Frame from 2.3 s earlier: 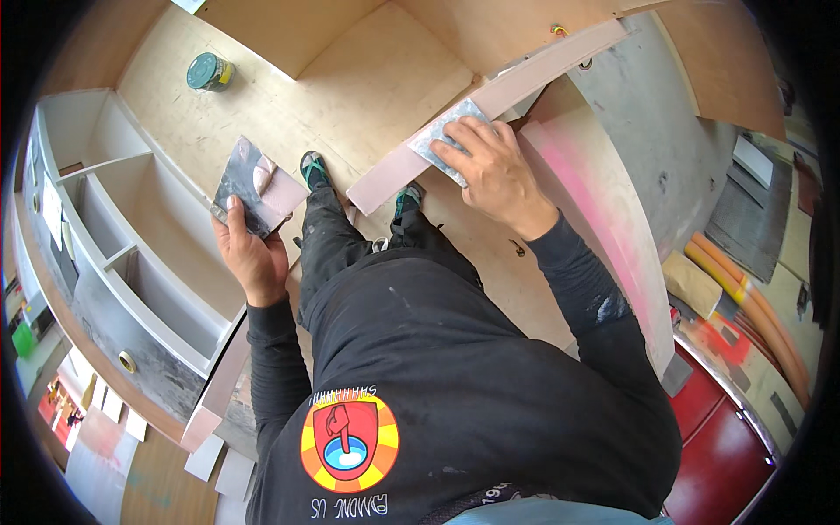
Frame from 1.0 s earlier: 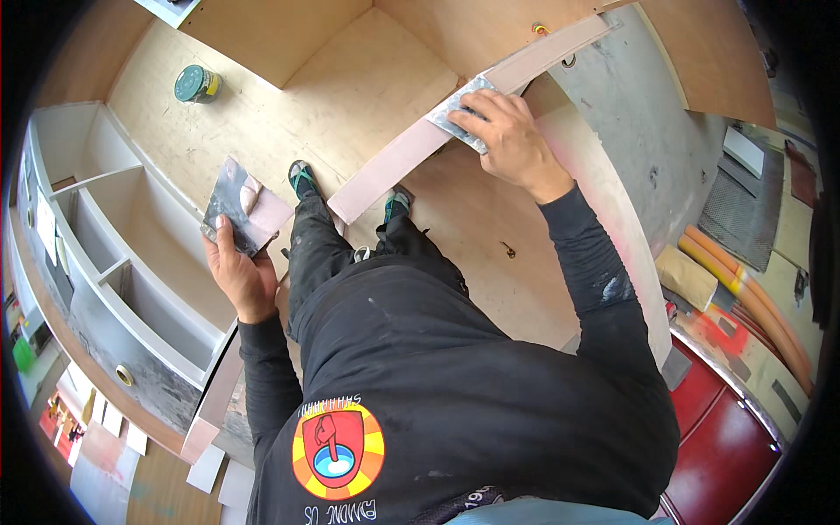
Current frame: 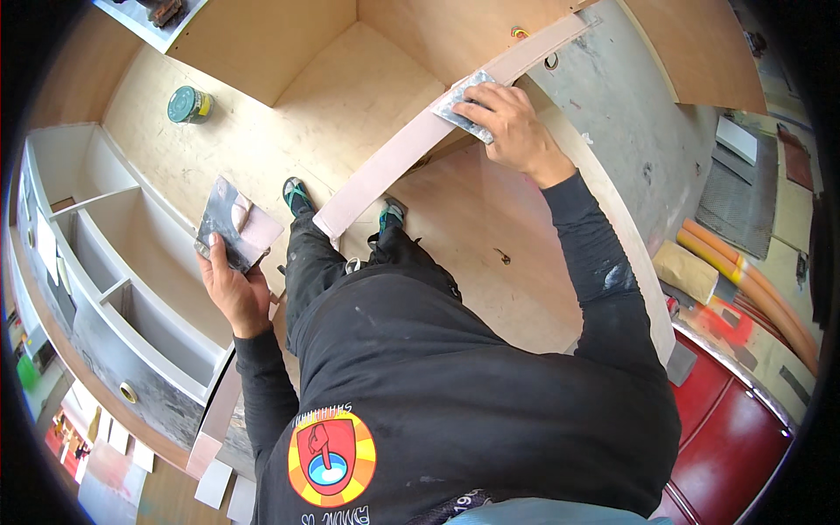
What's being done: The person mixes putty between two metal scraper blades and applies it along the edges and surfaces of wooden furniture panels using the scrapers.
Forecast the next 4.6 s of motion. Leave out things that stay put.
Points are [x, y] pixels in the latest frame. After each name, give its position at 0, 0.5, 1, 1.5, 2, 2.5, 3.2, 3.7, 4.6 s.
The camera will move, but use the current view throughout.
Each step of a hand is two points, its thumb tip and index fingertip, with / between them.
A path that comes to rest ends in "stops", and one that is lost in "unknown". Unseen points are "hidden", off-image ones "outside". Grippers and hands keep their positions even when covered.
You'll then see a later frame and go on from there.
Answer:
dark metal scraper blade with pink putty: [238, 224] [245, 221] [385, 160] [395, 96] [242, 128] [257, 153] [253, 169] [254, 168] [263, 171]
mottled gray metal scraper blade: [469, 105] [476, 119] [441, 183] [453, 129] [499, 84] [498, 86] [486, 87] [501, 106] [477, 93]
left hand: [212, 237]/[212, 221] [220, 233]/[219, 216] [373, 170]/[375, 150] [361, 110]/[359, 91] [208, 144]/[209, 131] [225, 167]/[221, 156] [223, 180]/[220, 168] [225, 181]/[223, 167] [231, 184]/[230, 166]
right hand: [493, 128]/[459, 107] [500, 141]/[469, 121] [472, 205]/[449, 181] [482, 171]/[448, 138] [518, 109]/[491, 87] [520, 115]/[493, 92] [508, 110]/[479, 89] [519, 133]/[491, 109] [498, 119]/[470, 99]

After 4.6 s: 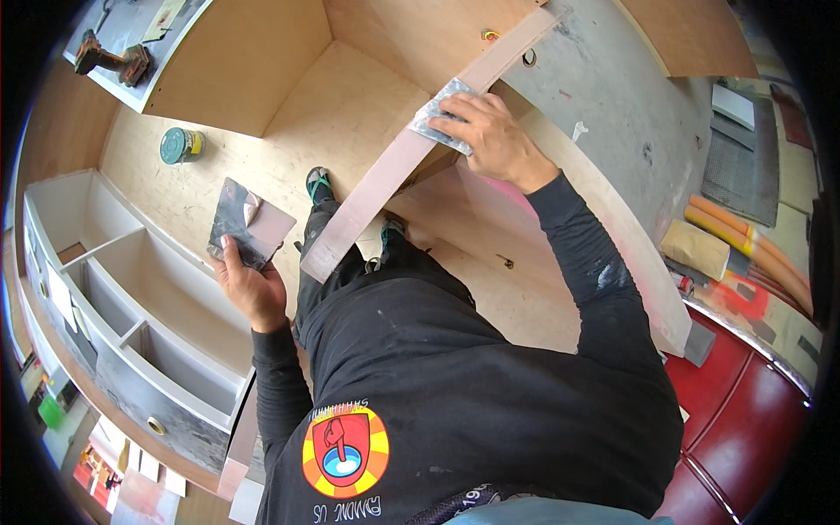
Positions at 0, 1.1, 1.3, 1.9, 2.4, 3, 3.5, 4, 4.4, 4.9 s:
dark metal scraper blade with pink putty: [249, 224] [338, 151] [340, 147] [240, 206] [245, 219] [249, 223] [247, 228] [354, 193] [349, 146] [260, 128]
mottled gray metal scraper blade: [446, 115] [437, 175] [402, 170] [445, 125] [441, 121] [449, 123] [445, 116] [425, 195] [468, 155] [443, 137]
left hand: [222, 242]/[219, 223] [306, 170]/[304, 151] [317, 172]/[316, 153] [211, 226]/[209, 214] [217, 240]/[213, 228] [222, 242]/[220, 229] [221, 246]/[216, 231] [320, 197]/[328, 180] [309, 157]/[312, 134] [220, 162]/[208, 145]
right hand: [472, 139]/[439, 123] [470, 203]/[434, 173] [437, 208]/[393, 179] [468, 148]/[435, 132] [466, 145]/[433, 129] [473, 149]/[440, 130] [470, 141]/[438, 124] [458, 209]/[422, 187] [486, 179]/[450, 153] [472, 162]/[435, 151]

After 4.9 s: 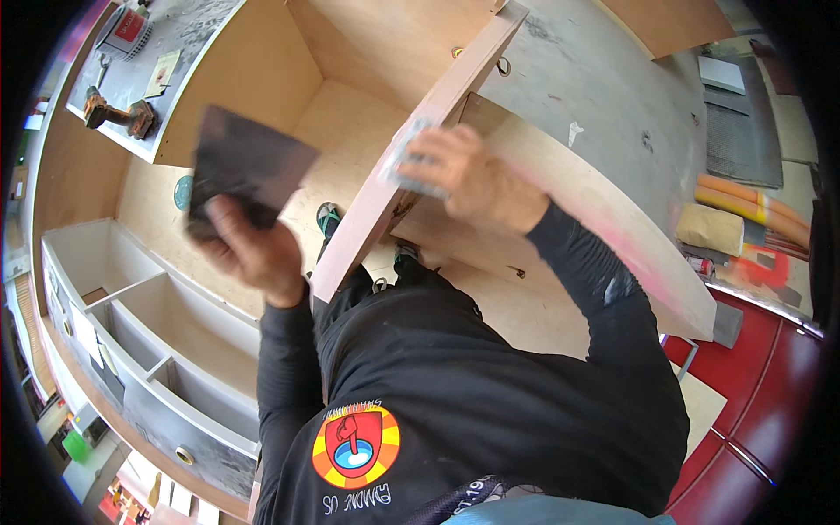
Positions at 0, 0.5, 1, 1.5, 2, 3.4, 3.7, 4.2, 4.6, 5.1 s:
dark metal scraper blade with pink putty: [249, 171] [256, 235] [253, 255] [248, 261] [248, 262] [230, 179] [223, 250] [226, 307] [229, 317] [228, 317]
mottled gray metal scraper blade: [415, 156] [455, 95] [466, 103] [458, 92] [461, 97] [462, 110] [480, 66] [475, 68] [493, 78] [477, 63]
left hand: [220, 201]/[209, 188] [229, 257]/[223, 242] [229, 273]/[227, 261] [225, 279]/[225, 266] [224, 281]/[224, 269] [203, 208]/[196, 191] [200, 263]/[196, 254] [209, 317]/[203, 306] [213, 329]/[208, 319] [214, 327]/[208, 317]
right hand: [446, 175]/[409, 171] [477, 110]/[448, 99] [494, 117]/[460, 108] [485, 104]/[452, 95] [488, 112]/[456, 102] [486, 128]/[449, 113] [506, 79]/[473, 68] [503, 82]/[470, 70] [520, 92]/[488, 80] [502, 74]/[471, 64]

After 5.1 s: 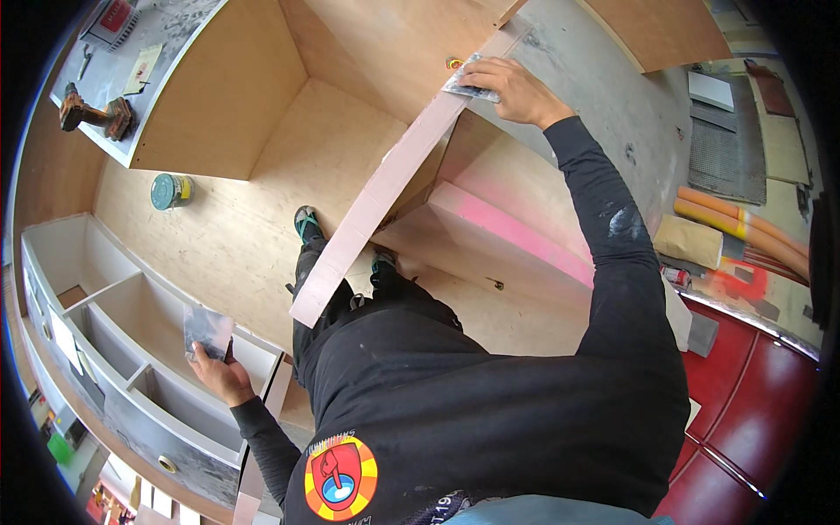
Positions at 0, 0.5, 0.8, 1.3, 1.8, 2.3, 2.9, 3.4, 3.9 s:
dark metal scraper blade with pink putty: [207, 333] [208, 335] [206, 332] [209, 323] [333, 234] [363, 191] [229, 165] [207, 259] [206, 269]
mottled gray metal scraper blade: [472, 79] [495, 95] [463, 92] [464, 95] [389, 241] [479, 192] [504, 91] [495, 61] [499, 67]
left hand: [193, 344]/[187, 333] [195, 348]/[190, 337] [192, 344]/[186, 333] [193, 334]/[189, 321] [303, 242]/[316, 225] [334, 194]/[330, 165] [195, 182]/[191, 166] [187, 266]/[187, 257] [183, 277]/[186, 269]
right hand: [497, 93]/[467, 80] [518, 113]/[490, 99] [491, 108]/[458, 96] [490, 114]/[459, 102] [427, 252]/[393, 229] [501, 213]/[471, 190] [523, 110]/[491, 88] [522, 75]/[489, 60] [528, 84]/[495, 68]

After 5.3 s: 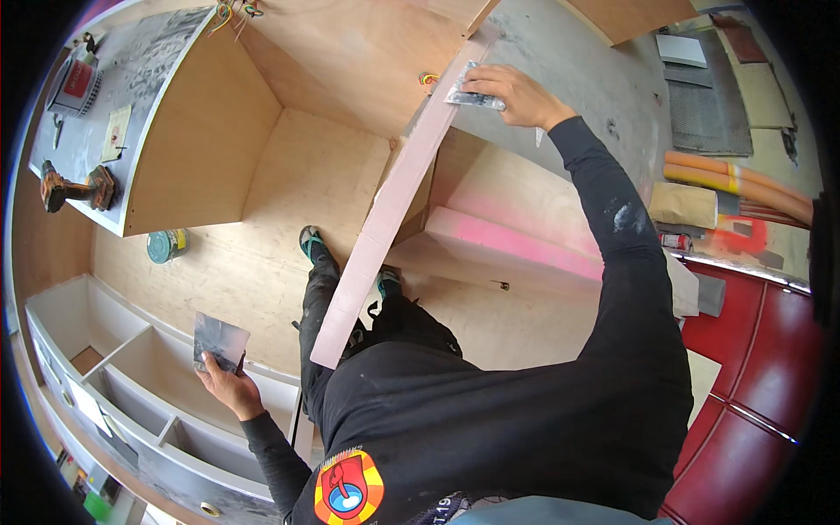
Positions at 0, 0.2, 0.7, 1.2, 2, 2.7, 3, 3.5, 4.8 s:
dark metal scraper blade with pink putty: [219, 344] [216, 349] [220, 343] [356, 229] [235, 217] [235, 277] [236, 281] [241, 284] [246, 284]
mottled gray metal scraper blade: [472, 87] [466, 78] [491, 97] [404, 251] [486, 117] [492, 75] [480, 88] [466, 108] [450, 151]
left hand: [202, 354]/[200, 344] [199, 360]/[195, 350] [203, 355]/[201, 344] [346, 237]/[353, 222] [202, 238]/[192, 216] [211, 290]/[211, 281] [213, 291]/[214, 282] [216, 295]/[217, 284] [223, 294]/[222, 284]
right hand: [505, 99]/[469, 86] [496, 90]/[461, 79] [518, 107]/[483, 94] [437, 267]/[408, 267] [487, 130]/[478, 99] [511, 92]/[493, 71] [497, 101]/[480, 83] [476, 131]/[463, 101] [465, 169]/[448, 140]

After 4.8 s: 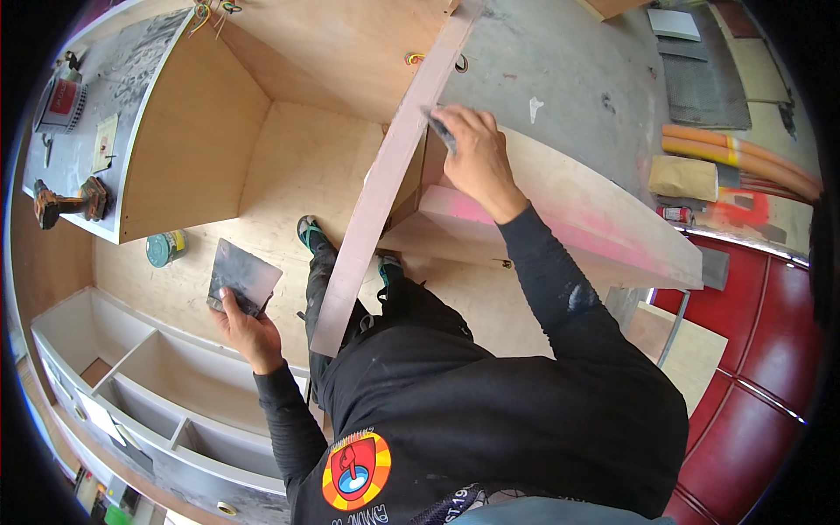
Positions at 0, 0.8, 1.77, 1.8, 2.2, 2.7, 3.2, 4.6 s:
dark metal scraper blade with pink putty: [243, 278] [243, 278] [251, 279] [252, 279] [250, 280] [285, 262] [344, 214] [244, 260]
mottled gray metal scraper blade: [440, 129] [465, 64] [454, 137] [467, 124] [463, 73] [405, 215] [425, 205] [496, 27]
left hand: [221, 291]/[219, 281] [220, 291]/[220, 281] [227, 291]/[226, 278] [227, 291]/[227, 278] [227, 291]/[227, 280] [262, 272]/[263, 260] [313, 219]/[318, 197] [219, 270]/[221, 263]
right hand: [456, 145]/[437, 118] [483, 80]/[468, 59] [474, 161]/[456, 127] [480, 141]/[464, 108] [476, 90]/[464, 70] [435, 219]/[405, 193] [449, 233]/[415, 212] [504, 42]/[493, 24]

